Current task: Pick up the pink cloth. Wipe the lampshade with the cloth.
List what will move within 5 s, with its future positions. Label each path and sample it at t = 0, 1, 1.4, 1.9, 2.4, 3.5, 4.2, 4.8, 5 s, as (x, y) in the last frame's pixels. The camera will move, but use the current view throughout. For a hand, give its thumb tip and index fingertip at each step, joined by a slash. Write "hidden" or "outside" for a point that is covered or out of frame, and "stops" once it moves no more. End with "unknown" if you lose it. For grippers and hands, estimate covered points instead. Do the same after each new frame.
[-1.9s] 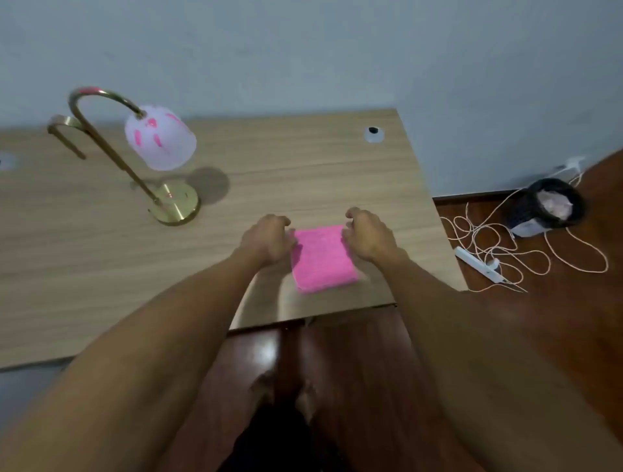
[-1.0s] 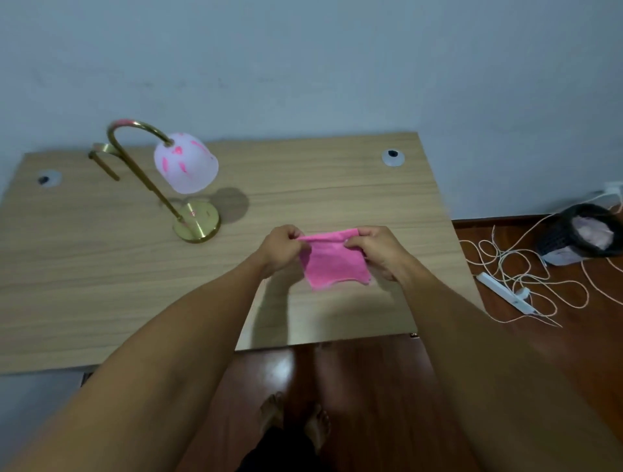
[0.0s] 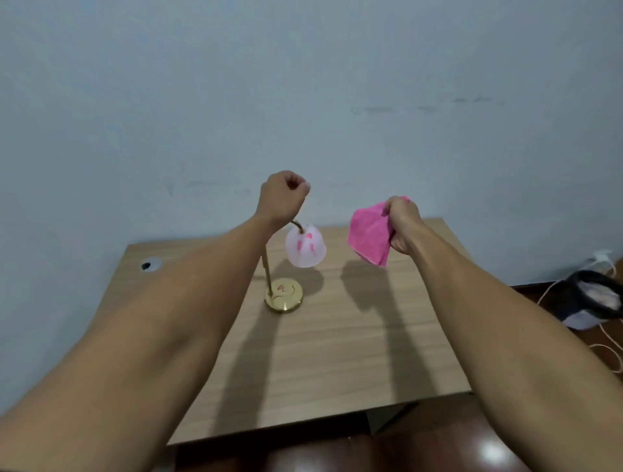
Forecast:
pink cloth: (371, 233) (311, 220) (311, 221) (299, 238) (304, 242) (312, 240) (307, 241) (311, 253) (306, 235)
left hand: (305, 187)/(306, 189) (272, 223)/(266, 235) stops
right hand: (387, 217)/(384, 210) (315, 223)/(303, 217) (314, 224)/(304, 217) (295, 256)/(313, 229) (296, 253)/(320, 231) (293, 271)/(294, 237) (292, 267)/(286, 236) (298, 285)/(285, 255) (291, 263)/(284, 233)

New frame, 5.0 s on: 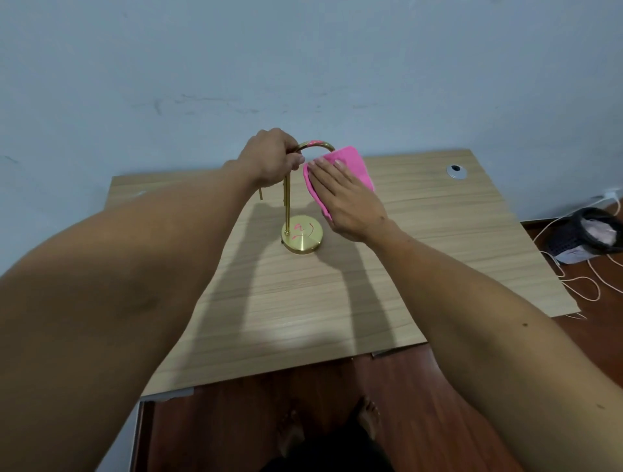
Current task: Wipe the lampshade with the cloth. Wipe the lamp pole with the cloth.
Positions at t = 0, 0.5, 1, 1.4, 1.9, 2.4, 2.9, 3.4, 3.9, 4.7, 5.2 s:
pink cloth: (348, 167) (347, 174) (354, 197) (386, 221) (347, 154) (350, 192) (352, 204) (364, 135) (345, 158) (330, 156) (336, 158)
left hand: (301, 155)/(296, 166) (300, 156)/(296, 167) (299, 156)/(297, 166) (300, 157)/(297, 167) (301, 157)/(297, 168) (301, 156)/(296, 167) (302, 155)/(295, 168) (296, 168)/(291, 165) (289, 170)/(290, 168) stops
right hand: (324, 201)/(316, 165) (318, 206)/(314, 176) (348, 228)/(327, 206) (402, 194)/(390, 197) (354, 167)/(333, 145) (364, 169)/(344, 148) (364, 186)/(346, 164) (368, 138)/(361, 120) (313, 160)/(312, 134) (307, 192)/(307, 149) (308, 190)/(312, 148)

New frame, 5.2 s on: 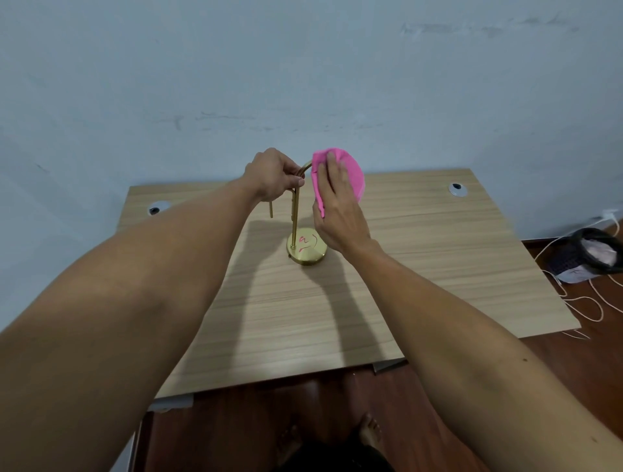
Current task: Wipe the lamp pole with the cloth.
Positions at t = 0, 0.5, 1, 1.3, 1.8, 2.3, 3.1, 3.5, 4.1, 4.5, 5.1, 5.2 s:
pink cloth: (347, 173) (350, 167) (336, 162) (349, 178) (342, 172) (355, 175) (317, 194) (309, 203) (303, 225) (300, 191) stops
left hand: (302, 183)/(302, 182) (303, 184)/(303, 181) (302, 185)/(303, 182) (301, 184)/(303, 181) (302, 185)/(302, 184) (286, 206)/(270, 176) (274, 206)/(272, 206) (274, 206)/(274, 205) (274, 207)/(274, 207) (266, 221)/(275, 214) (273, 222)/(279, 217) (274, 221)/(278, 217)
right hand: (320, 202)/(324, 164) (326, 195)/(328, 162) (323, 194)/(315, 165) (352, 185)/(341, 170) (313, 185)/(313, 154) (331, 172)/(325, 152) (300, 229)/(296, 186) (315, 210)/(316, 186) (304, 226)/(298, 208) (273, 219)/(269, 188) (285, 220)/(275, 199) (289, 218)/(276, 200)

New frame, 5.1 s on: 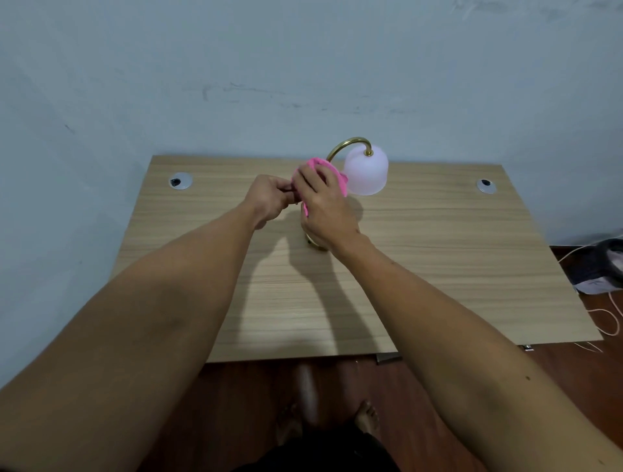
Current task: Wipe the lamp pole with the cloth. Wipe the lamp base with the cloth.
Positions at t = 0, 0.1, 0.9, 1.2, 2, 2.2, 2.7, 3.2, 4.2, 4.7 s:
pink cloth: (329, 171) (328, 170) (313, 186) (334, 207) (343, 221) (325, 198) (347, 235) (352, 225) (350, 228) (346, 230)
left hand: (296, 202)/(302, 197) (297, 201)/(302, 198) (303, 199)/(303, 193) (303, 198)/(303, 193) (302, 199)/(301, 194) (301, 200)/(299, 195) (309, 219)/(301, 210) (316, 227)/(314, 227) (314, 227)/(314, 222) (315, 228)/(316, 218)
right hand: (310, 201)/(301, 178) (315, 199)/(302, 180) (329, 202)/(313, 182) (352, 201)/(342, 183) (356, 218)/(347, 199) (339, 199)/(343, 169) (361, 228)/(350, 213) (329, 225)/(328, 212) (325, 247)/(328, 222) (326, 254)/(321, 229)

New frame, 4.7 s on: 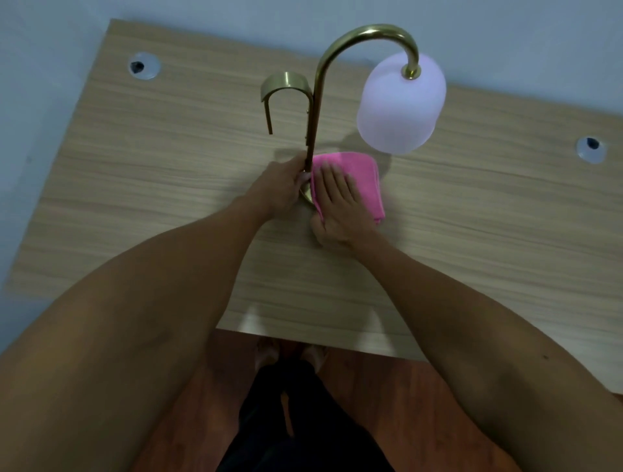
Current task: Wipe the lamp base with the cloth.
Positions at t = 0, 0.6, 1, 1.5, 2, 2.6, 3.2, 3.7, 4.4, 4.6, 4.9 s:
pink cloth: (353, 183) (362, 186) (361, 182) (352, 200) (351, 197) (368, 193) (368, 193) (364, 177) (360, 174) (372, 186) (364, 179)
left hand: (308, 172)/(315, 157) (304, 174)/(309, 170) (304, 174)/(309, 169) (305, 175)/(310, 173) (306, 175)/(309, 174) (305, 175)/(309, 172) (305, 175)/(309, 173) (305, 175)/(309, 172) (305, 173)/(312, 163) (304, 175)/(309, 171) (304, 176)/(308, 172)
right hand: (317, 212)/(321, 173) (315, 204)/(334, 166) (310, 196)/(333, 161) (308, 230)/(319, 188) (308, 230)/(310, 187) (325, 212)/(337, 172) (335, 217)/(337, 178) (320, 189)/(326, 152) (318, 188)/(319, 155) (328, 199)/(342, 161) (319, 190)/(328, 156)

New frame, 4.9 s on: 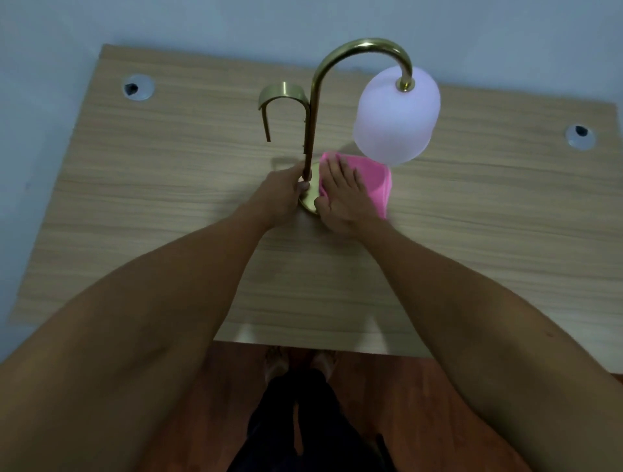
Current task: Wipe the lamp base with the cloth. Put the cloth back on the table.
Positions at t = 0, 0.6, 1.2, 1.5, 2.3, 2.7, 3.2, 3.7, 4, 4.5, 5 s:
pink cloth: (364, 182) (355, 181) (354, 174) (354, 204) (358, 162) (359, 199) (288, 265) (317, 271) (334, 265) (454, 281) (498, 290)
left hand: (305, 183)/(308, 179) (309, 161)/(304, 165) (308, 162)/(305, 164) (309, 161)/(306, 163) (309, 161)/(308, 162) (309, 160)/(308, 161) (296, 176)/(293, 170) (294, 240)/(303, 246) (310, 221)/(315, 219) (439, 263)/(424, 266) (481, 273)/(457, 274)
right hand: (321, 195)/(326, 162) (325, 201)/(315, 177) (331, 183)/(323, 167) (325, 215)/(324, 189) (370, 164)/(357, 156) (332, 203)/(336, 179) (304, 232)/(285, 239) (332, 244)/(316, 235) (369, 259)/(363, 253) (492, 259)/(477, 256) (538, 271)/(525, 275)

